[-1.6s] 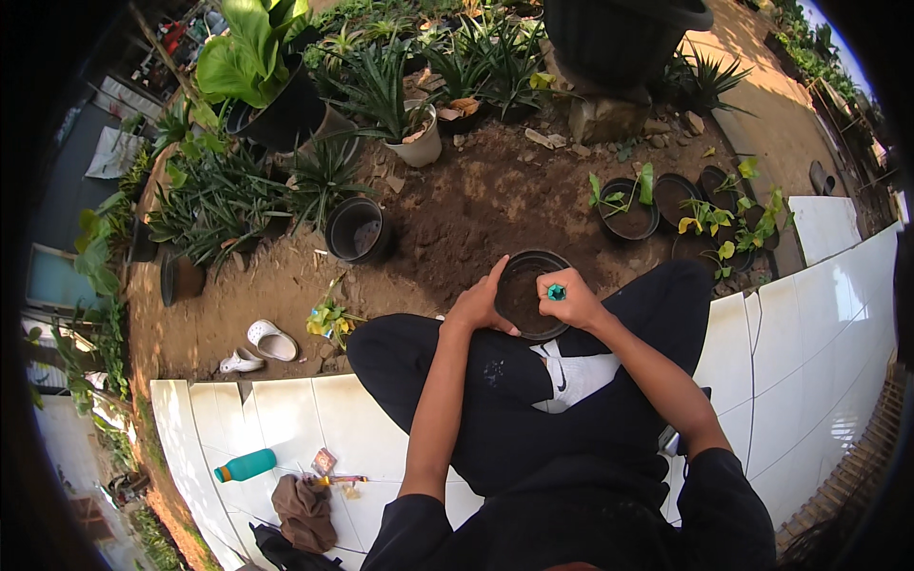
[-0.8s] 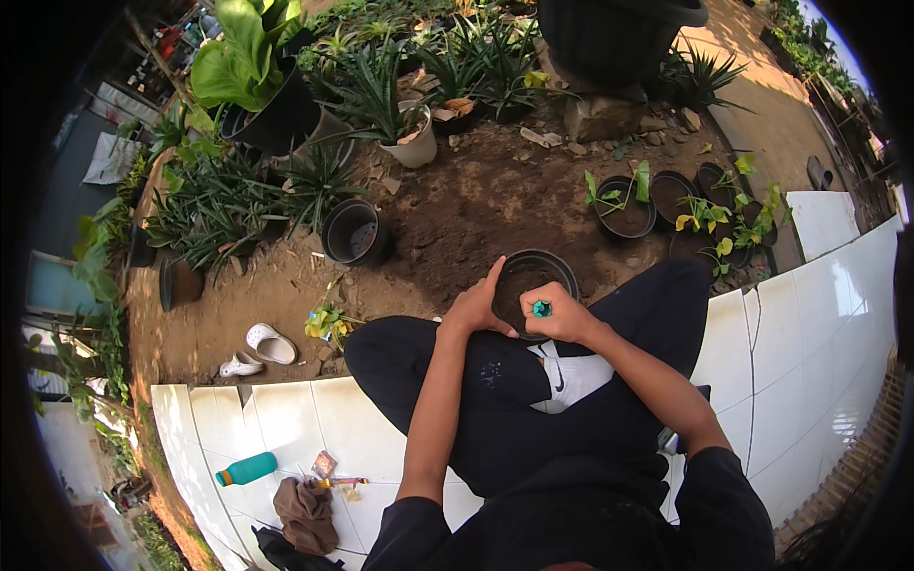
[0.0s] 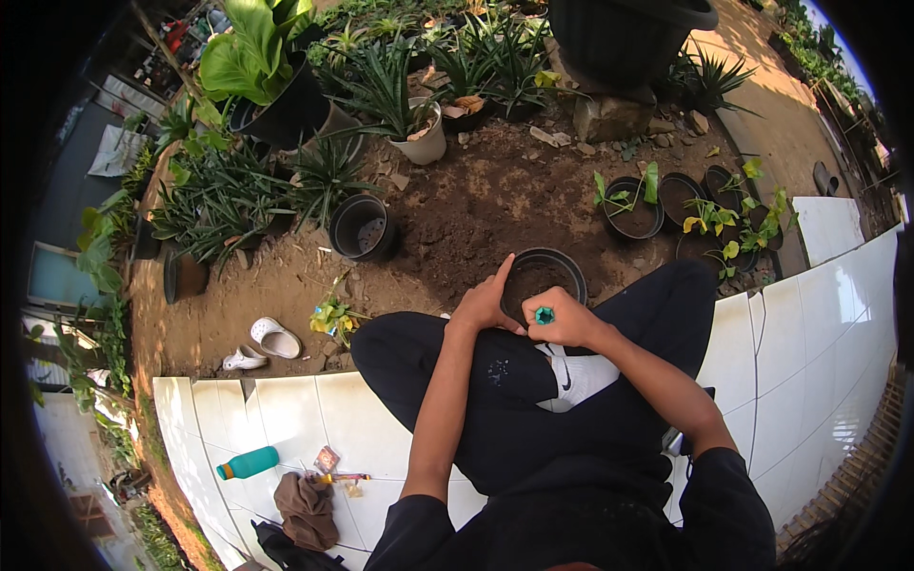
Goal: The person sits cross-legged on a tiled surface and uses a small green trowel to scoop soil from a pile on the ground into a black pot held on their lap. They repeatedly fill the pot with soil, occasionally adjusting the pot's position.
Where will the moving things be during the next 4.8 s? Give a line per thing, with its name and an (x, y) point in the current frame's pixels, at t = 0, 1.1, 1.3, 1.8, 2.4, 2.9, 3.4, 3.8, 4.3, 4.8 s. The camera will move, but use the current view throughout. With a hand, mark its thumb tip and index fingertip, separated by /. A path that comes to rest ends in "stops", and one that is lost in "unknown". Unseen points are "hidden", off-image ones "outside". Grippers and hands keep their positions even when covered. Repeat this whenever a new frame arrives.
small green trowel: (543, 314) (546, 311) (556, 305) (564, 297) (556, 293) (558, 293) (526, 337) (525, 335) (528, 336) (537, 332)
right hand: (532, 332)/(544, 328) (530, 331)/(543, 327) (536, 320)/(552, 316) (551, 311)/(562, 305) (541, 306)/(551, 306) (541, 309)/(555, 308) (521, 359)/(533, 353) (521, 354)/(531, 348) (519, 380)/(524, 373) (529, 376)/(532, 369)

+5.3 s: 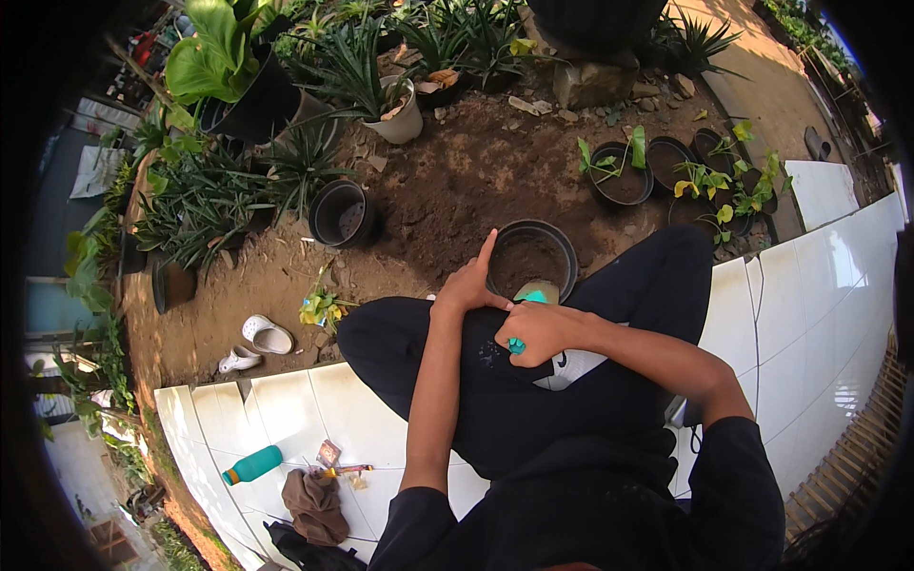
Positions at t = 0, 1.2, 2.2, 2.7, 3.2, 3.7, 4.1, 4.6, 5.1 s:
right hand: (522, 356)/(525, 347) (514, 348)/(520, 341) (520, 317)/(531, 311) (520, 313)/(532, 307) (518, 324)/(529, 318) (515, 327)/(528, 320) (511, 333)/(525, 322) (504, 346)/(517, 335) (510, 342)/(525, 332)

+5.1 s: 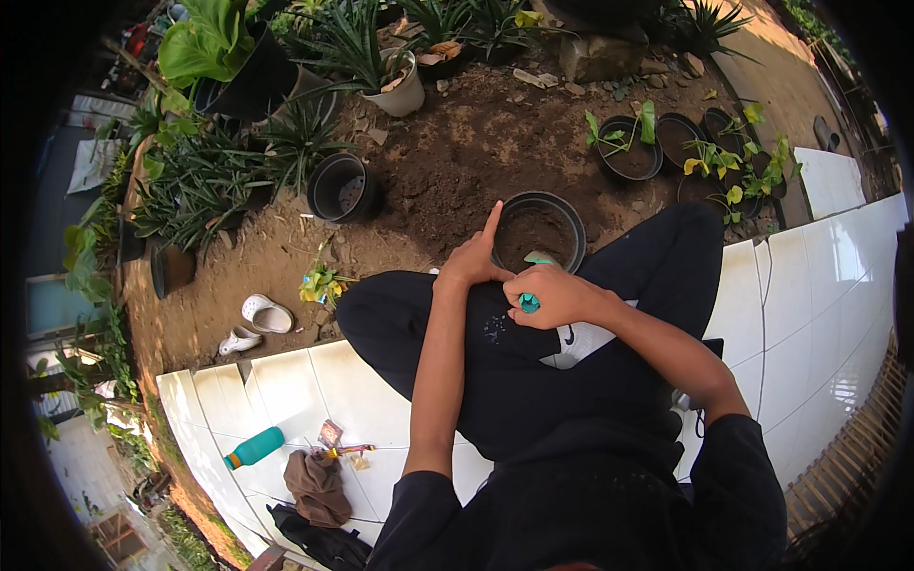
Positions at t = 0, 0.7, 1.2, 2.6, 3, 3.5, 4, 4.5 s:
small green trowel: (533, 287) (540, 269) (540, 271) (534, 272) (529, 278) (520, 291) (543, 268) (543, 256)
right hand: (516, 318)/(531, 307) (521, 284)/(540, 275) (520, 286)/(540, 277) (513, 289)/(532, 280) (510, 296)/(527, 286) (499, 320)/(515, 307) (522, 284)/(538, 279) (531, 265)/(543, 258)

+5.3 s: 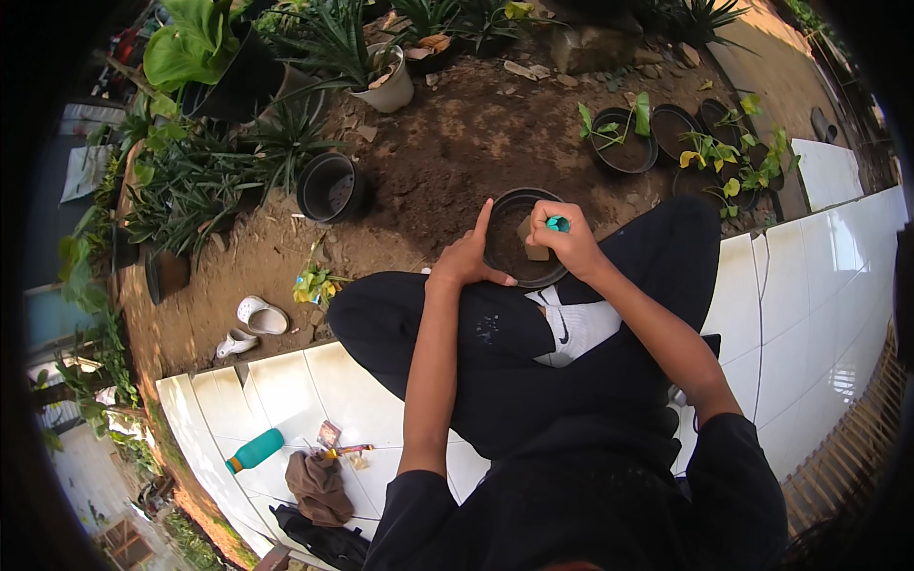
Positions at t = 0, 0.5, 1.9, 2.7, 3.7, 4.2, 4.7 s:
small green trowel: (546, 231) (513, 292) (549, 240) (554, 234) (550, 238) (553, 240) (562, 238)
right hand: (529, 237)/(548, 237) (506, 314)/(518, 306) (529, 259)/(543, 256) (570, 211)/(581, 210) (538, 236)/(553, 238) (553, 227)/(565, 232) (577, 215)/(589, 221)

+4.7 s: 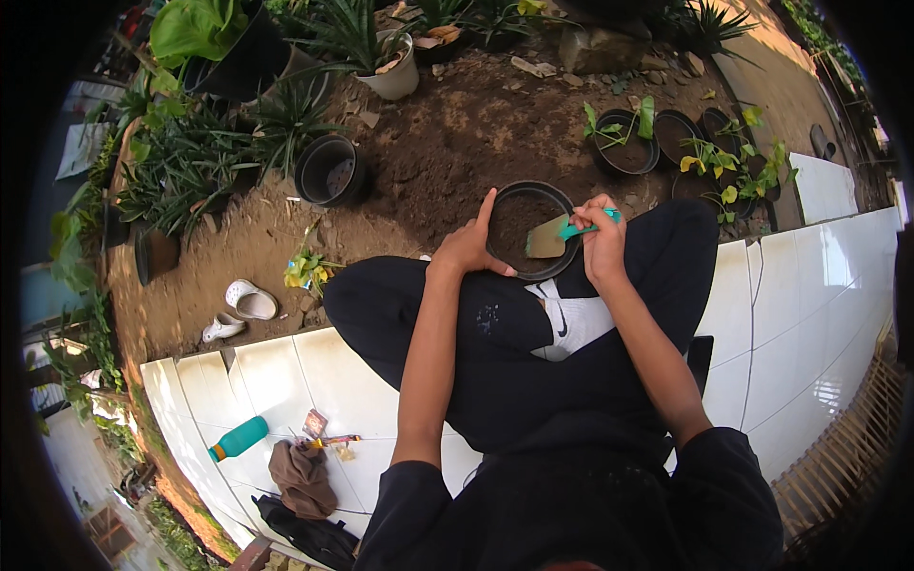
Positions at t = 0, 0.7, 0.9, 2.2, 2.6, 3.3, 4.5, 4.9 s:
small green trowel: (566, 231) (566, 228) (547, 227) (552, 227) (556, 231) (548, 227) (554, 244) (535, 257)
right hand: (582, 209)/(594, 217) (577, 220)/(590, 224) (530, 239)/(544, 235) (538, 235)/(551, 233) (542, 240)/(557, 240) (530, 248)/(545, 243) (534, 266)/(549, 260) (522, 273)/(533, 266)

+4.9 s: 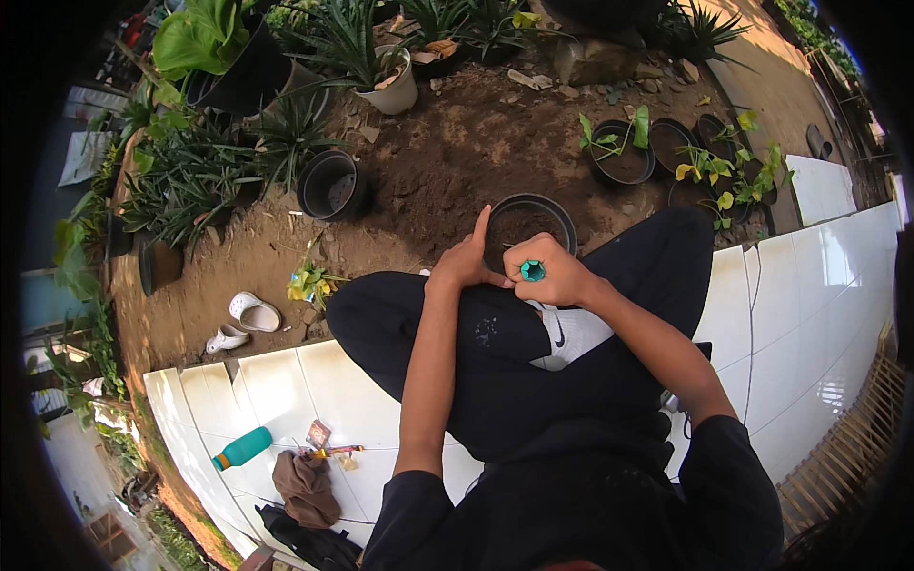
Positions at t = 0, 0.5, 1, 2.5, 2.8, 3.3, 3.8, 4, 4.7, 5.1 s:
small green trowel: (531, 270) (529, 263) (527, 269) (533, 273) (534, 266) (525, 270) (547, 234) (551, 233) (545, 247) (541, 256)
right hand: (518, 286)/(529, 279) (522, 282)/(532, 273) (519, 285)/(529, 276) (521, 290)/(531, 282) (519, 287)/(531, 277) (510, 289)/(523, 278) (529, 246)/(547, 242) (533, 243)/(550, 240) (523, 266)/(542, 259) (519, 274)/(539, 266)

